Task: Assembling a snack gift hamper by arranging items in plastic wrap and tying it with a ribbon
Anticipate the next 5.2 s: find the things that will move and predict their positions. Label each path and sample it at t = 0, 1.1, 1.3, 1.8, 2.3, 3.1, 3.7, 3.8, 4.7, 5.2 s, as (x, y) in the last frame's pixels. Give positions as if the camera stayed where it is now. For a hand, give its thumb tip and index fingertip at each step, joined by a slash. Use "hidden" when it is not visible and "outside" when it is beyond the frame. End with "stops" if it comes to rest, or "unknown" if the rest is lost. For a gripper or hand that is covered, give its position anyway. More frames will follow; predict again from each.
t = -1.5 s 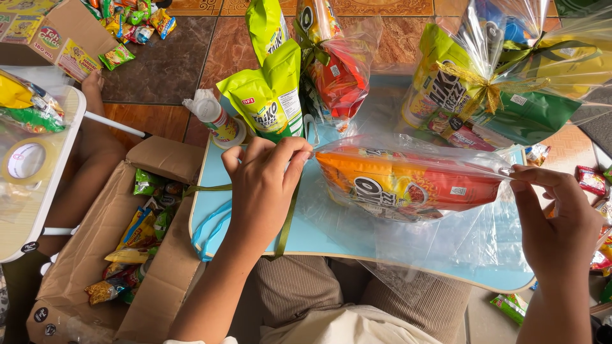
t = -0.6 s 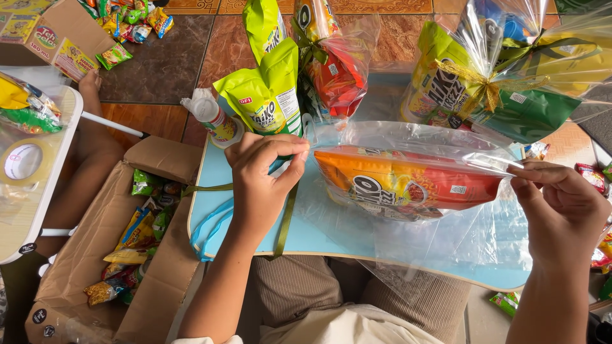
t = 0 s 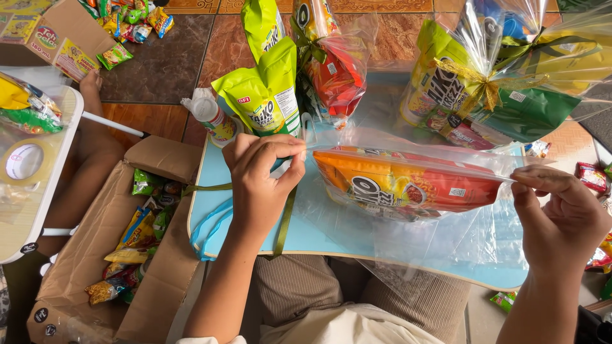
left hand: (300, 149)/(300, 152) (300, 153)/(304, 149) (300, 150)/(304, 148) (305, 153)/(304, 152) (303, 151)/(303, 151) (303, 148)/(305, 145) (301, 147)/(316, 139) (302, 146)/(317, 135) (298, 141)/(314, 132) (297, 142)/(312, 134)
right hand: (517, 180)/(524, 181) (515, 183)/(527, 179) (517, 180)/(526, 175) (513, 179)/(525, 182) (516, 175)/(526, 179) (514, 180)/(523, 181) (512, 173)/(512, 179) (509, 172)/(506, 174) (514, 167)/(509, 161) (525, 160)/(507, 159)

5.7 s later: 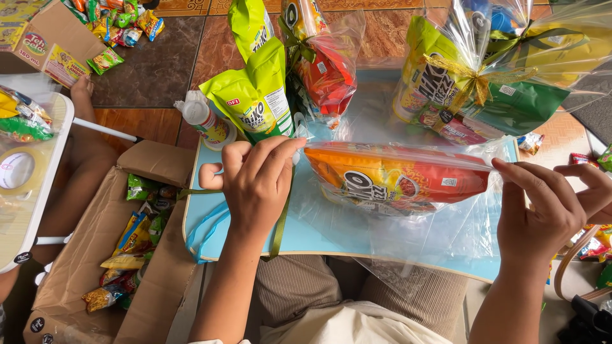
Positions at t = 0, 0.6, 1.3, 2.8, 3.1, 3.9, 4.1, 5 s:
left hand: (282, 144)/(302, 139) (285, 147)/(303, 145) (287, 146)/(300, 141) (289, 157)/(297, 153) (294, 154)/(296, 153) (291, 153)/(293, 157) (290, 151)/(293, 155) (285, 151)/(289, 158)
right hand: (521, 158)/(499, 159) (510, 160)/(502, 165) (510, 161)/(509, 160) (515, 176)/(507, 173) (516, 174)/(507, 168) (508, 175)/(509, 176) (509, 174)/(513, 177) (511, 170)/(508, 176)

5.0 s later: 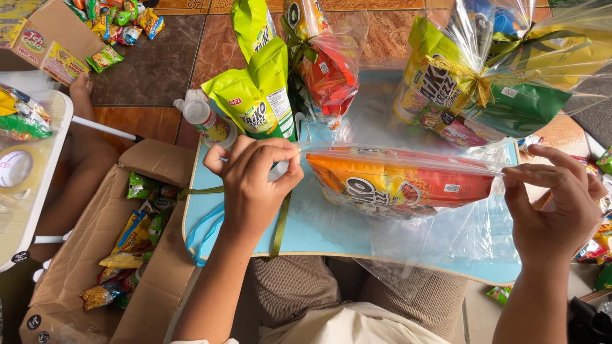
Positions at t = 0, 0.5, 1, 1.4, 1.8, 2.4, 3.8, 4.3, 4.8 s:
left hand: (287, 151)/(291, 158) (294, 154)/(282, 129) (291, 157)/(297, 156) (294, 159)/(296, 155) (289, 154)/(272, 162) (293, 152)/(308, 149) (288, 151)/(309, 149) (292, 153)/(303, 149) (300, 161)/(301, 160)
right hand: (512, 171)/(509, 178) (511, 171)/(531, 160) (512, 175)/(514, 179) (511, 173)/(526, 180) (511, 170)/(557, 181) (507, 167)/(506, 168) (521, 162)/(494, 163) (509, 165)/(505, 163) (503, 174)/(503, 171)

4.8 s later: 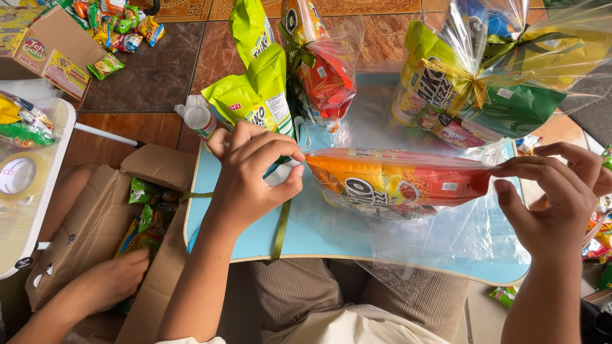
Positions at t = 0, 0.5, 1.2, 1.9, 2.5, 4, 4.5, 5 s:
left hand: (298, 164)/(299, 164) (311, 167)/(311, 146) (312, 161)/(311, 163) (311, 161)/(315, 162) (340, 171)/(314, 163) (333, 156)/(335, 161) (330, 164)/(344, 166) (362, 169)/(335, 163)
right hand: (499, 174)/(499, 171) (488, 171)/(500, 156) (487, 177)/(489, 172) (489, 176)/(489, 176) (468, 169)/(484, 170) (473, 170)/(466, 167) (479, 172)/(461, 175) (453, 175)/(468, 172)

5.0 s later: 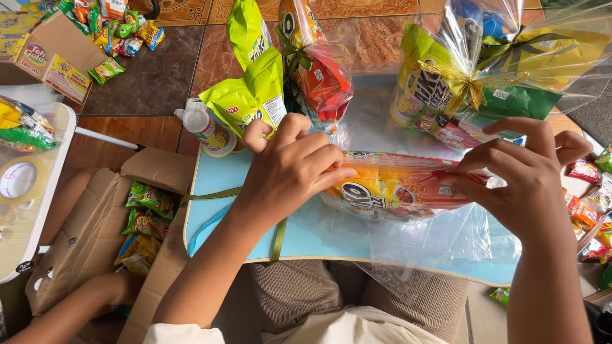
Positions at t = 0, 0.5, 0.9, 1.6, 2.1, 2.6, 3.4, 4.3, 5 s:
left hand: (356, 170)/(329, 165) (352, 165)/(344, 162) (347, 151)/(341, 166) (348, 156)/(356, 163) (367, 172)/(351, 169) (368, 161)/(360, 158) (350, 147)/(359, 166) (379, 163)/(359, 171) (359, 144)/(361, 172)
right hand: (447, 175)/(463, 173) (450, 171)/(444, 158) (446, 166)/(442, 162) (451, 170)/(443, 167) (444, 178)/(440, 168) (440, 168)/(434, 155) (431, 170)/(431, 164) (421, 181)/(425, 167) (418, 173)/(414, 162)

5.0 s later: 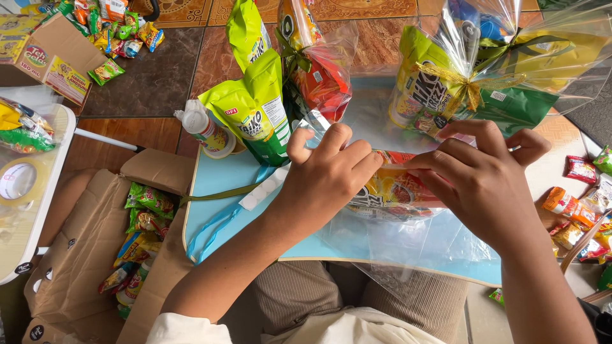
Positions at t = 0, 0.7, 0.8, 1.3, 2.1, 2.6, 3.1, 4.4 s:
left hand: (356, 145)/(358, 172) (358, 147)/(361, 170) (360, 147)/(361, 171) (381, 153)/(382, 158) (364, 146)/(373, 164) (363, 146)/(371, 164) (365, 146)/(373, 170) (373, 147)/(376, 172)
right hand: (414, 174)/(411, 163) (399, 180)/(401, 158) (398, 177)/(400, 160) (400, 171)/(402, 160) (400, 173)/(399, 160) (405, 171)/(409, 159) (409, 171)/(407, 163) (291, 285)/(285, 274)

